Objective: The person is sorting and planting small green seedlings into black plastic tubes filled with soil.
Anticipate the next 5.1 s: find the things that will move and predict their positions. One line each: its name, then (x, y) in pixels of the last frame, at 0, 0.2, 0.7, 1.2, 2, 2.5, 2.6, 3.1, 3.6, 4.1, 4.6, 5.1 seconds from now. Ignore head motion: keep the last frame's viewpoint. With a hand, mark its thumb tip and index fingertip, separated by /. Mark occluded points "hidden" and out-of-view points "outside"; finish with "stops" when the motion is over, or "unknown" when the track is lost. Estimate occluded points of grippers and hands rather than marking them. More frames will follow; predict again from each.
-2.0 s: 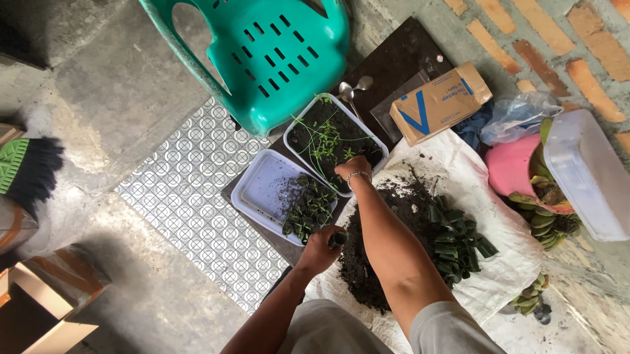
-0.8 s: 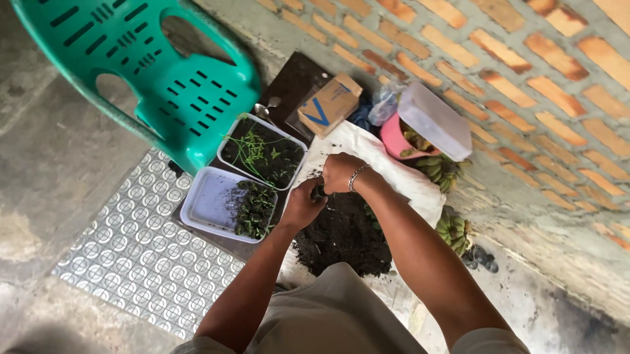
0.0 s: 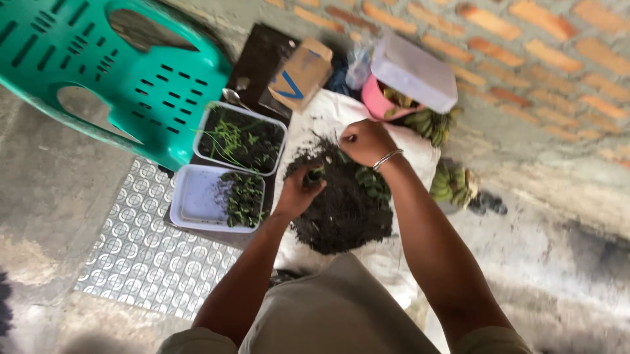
small dark planting tube: (313, 177) (317, 175) (340, 184) (350, 193) (375, 189) (387, 190) (388, 192) (386, 192) (388, 188) (390, 190) (392, 191) (388, 187)
small green seedling: (316, 171) (321, 170) (343, 175) (352, 185) hidden hidden hidden hidden hidden hidden hidden hidden
left hand: (324, 184)/(319, 166) (329, 182)/(323, 165) (348, 193)/(340, 173) (360, 205)/(352, 183) (383, 197)/(378, 175) (394, 199)/(392, 178) (395, 200)/(394, 179) (396, 202)/(391, 181) (396, 198)/(390, 170) (395, 200)/(393, 177) (398, 201)/(397, 173) (396, 197)/(392, 169)
right hand: (341, 148)/(344, 146) (365, 177)/(363, 174) (337, 228)/(351, 200) (353, 216)/(354, 205) (394, 190)/(390, 180) (411, 178)/(404, 170) (412, 178)/(404, 170) (407, 181)/(398, 174) (417, 177)/(412, 171) (413, 185)/(405, 175) (409, 173)/(403, 167) (408, 171)/(403, 167)

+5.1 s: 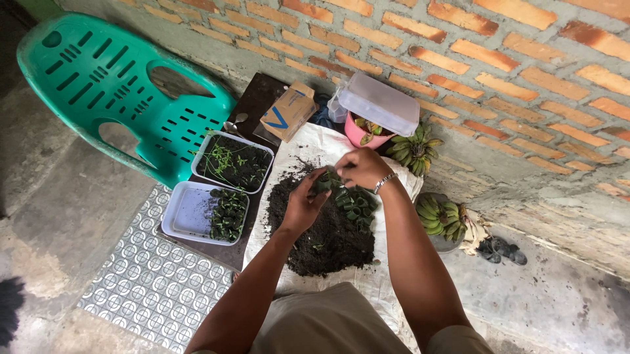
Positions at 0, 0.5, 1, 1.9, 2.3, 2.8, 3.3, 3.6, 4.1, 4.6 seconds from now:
small dark planting tube: (322, 184) (315, 186) (270, 207) (215, 199) hidden hidden hidden hidden hidden hidden
small dark planting tube: hidden hidden hidden hidden hidden hidden hidden (356, 201) (327, 192) (324, 191)
left hand: (330, 194)/(323, 168) (322, 192)/(316, 169) (279, 212)/(269, 197) (217, 201)/(214, 189) (217, 204)/(216, 190) (221, 191)/(221, 180) (302, 198)/(309, 189) (318, 205)/(323, 196) (332, 200)/(332, 190) (322, 195)/(322, 189)
right hand: (339, 171)/(338, 169) (330, 184)/(324, 177) (315, 221)/(317, 211) (231, 196)/(232, 191) (244, 199)/(244, 195) (294, 215)/(294, 216) (351, 203)/(357, 201) (350, 203)/(352, 200) (333, 196)/(334, 192) (322, 196)/(327, 188)

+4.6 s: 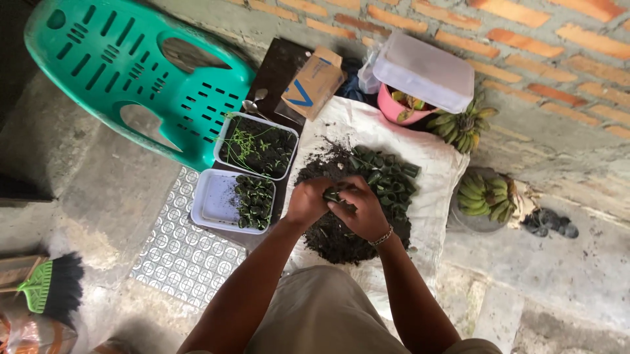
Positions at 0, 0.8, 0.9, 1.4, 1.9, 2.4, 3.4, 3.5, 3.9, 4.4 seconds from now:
small dark planting tube: (334, 195) (339, 196) (339, 196) (335, 200) (337, 187) (339, 192) (332, 176) stops
left hand: (333, 196)/(332, 189) (342, 207)/(339, 189) (342, 206)/(339, 189) (346, 213)/(341, 197) (328, 185)/(326, 178) (332, 190)/(332, 175) (327, 184)/(325, 161) (328, 185)/(325, 161) (327, 180)/(324, 163) (318, 178)/(315, 160)
right hand: (331, 204)/(336, 195) (345, 200)/(350, 184) (344, 201)/(349, 184) (350, 198)/(343, 188) (352, 192)/(346, 189) (347, 202)/(345, 202) (345, 184)/(344, 179) (346, 186)/(345, 182) (350, 185)/(348, 181) (346, 187)/(346, 175)

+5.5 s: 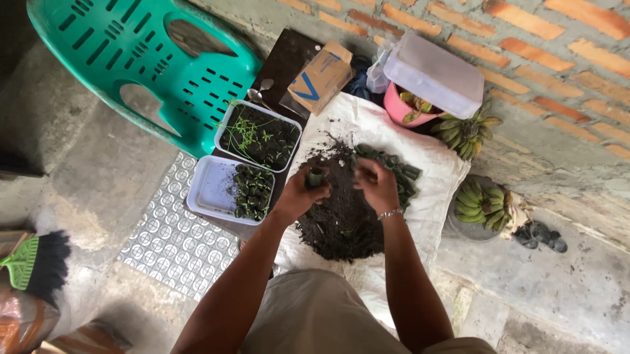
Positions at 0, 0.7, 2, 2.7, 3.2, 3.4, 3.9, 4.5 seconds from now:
small dark planting tube: (315, 179) (314, 182) (321, 199) (324, 195) (327, 193) (328, 190) (327, 191) (323, 187)
left hand: (327, 191)/(325, 172) (328, 186)/(317, 178) (334, 208)/(330, 199) (335, 207)/(331, 190) (338, 206)/(333, 192) (337, 205)/(330, 186) (338, 205)/(333, 193) (334, 202)/(330, 185)
right hand: (357, 171)/(357, 160) (339, 211)/(344, 189) (340, 199)/(339, 194) (329, 196)/(324, 188) (331, 191)/(325, 186) (343, 186)/(327, 179) (347, 187)/(340, 175) (345, 193)/(321, 185)

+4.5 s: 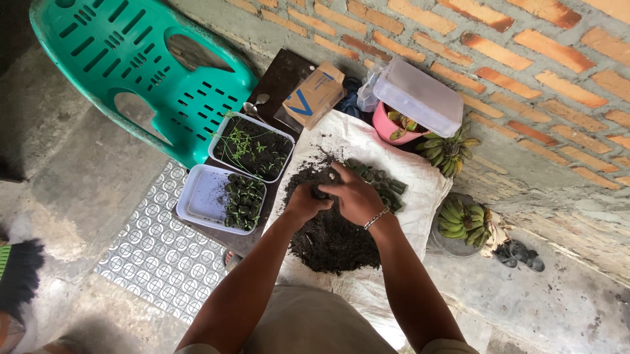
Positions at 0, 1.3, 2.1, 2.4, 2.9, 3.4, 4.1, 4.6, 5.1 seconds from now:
small dark planting tube: (320, 192) (307, 201) (308, 203) (313, 203) (310, 206) (308, 199) (297, 216) (291, 199) (292, 196)
small pale stick: hidden (314, 233) (320, 194) (321, 202) hidden hidden hidden hidden hidden
left hand: (330, 206)/(326, 191) (312, 209)/(303, 190) (317, 210)/(316, 195) (323, 212)/(320, 195) (320, 213)/(319, 198) (319, 205)/(317, 190) (305, 224)/(303, 209) (297, 205)/(296, 193) (297, 202)/(297, 190)
right hand: (342, 195)/(321, 187) (316, 233)/(316, 228) (330, 194)/(327, 188) (322, 200)/(321, 198) (316, 208)/(316, 206) (344, 186)/(340, 187) (306, 178)/(307, 175) (297, 166)/(296, 164) (287, 152)/(287, 145)

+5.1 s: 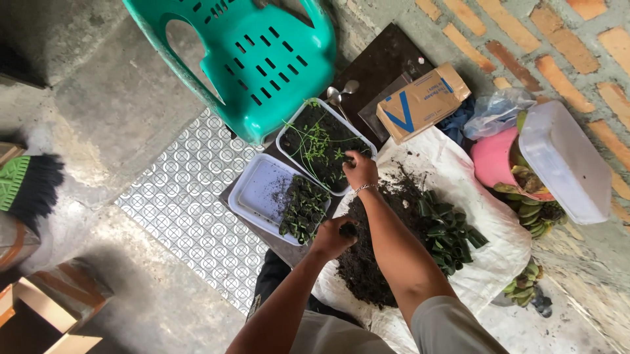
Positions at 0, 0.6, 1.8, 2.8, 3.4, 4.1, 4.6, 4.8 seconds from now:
small dark planting tube: (348, 230) (343, 223) (360, 233) (388, 268) (391, 265) (389, 270) (409, 274) (405, 273)
small green seedling: hidden (344, 156) (381, 219) (387, 265) (391, 261) hidden hidden hidden
left hand: (353, 241)/(354, 223) (352, 232)/(351, 214) (373, 249)/(369, 223) (402, 282)/(402, 259) (394, 275)/(408, 243) (387, 277)/(408, 249) (404, 285)/(424, 249) (401, 280)/(419, 243)
right hand: (345, 162)/(347, 152) (344, 160)/(346, 148) (392, 222)/(391, 217) (426, 289)/(420, 266) (373, 274)/(380, 258) (382, 265)/(383, 257) (423, 278)/(419, 267) (418, 268)/(414, 257)

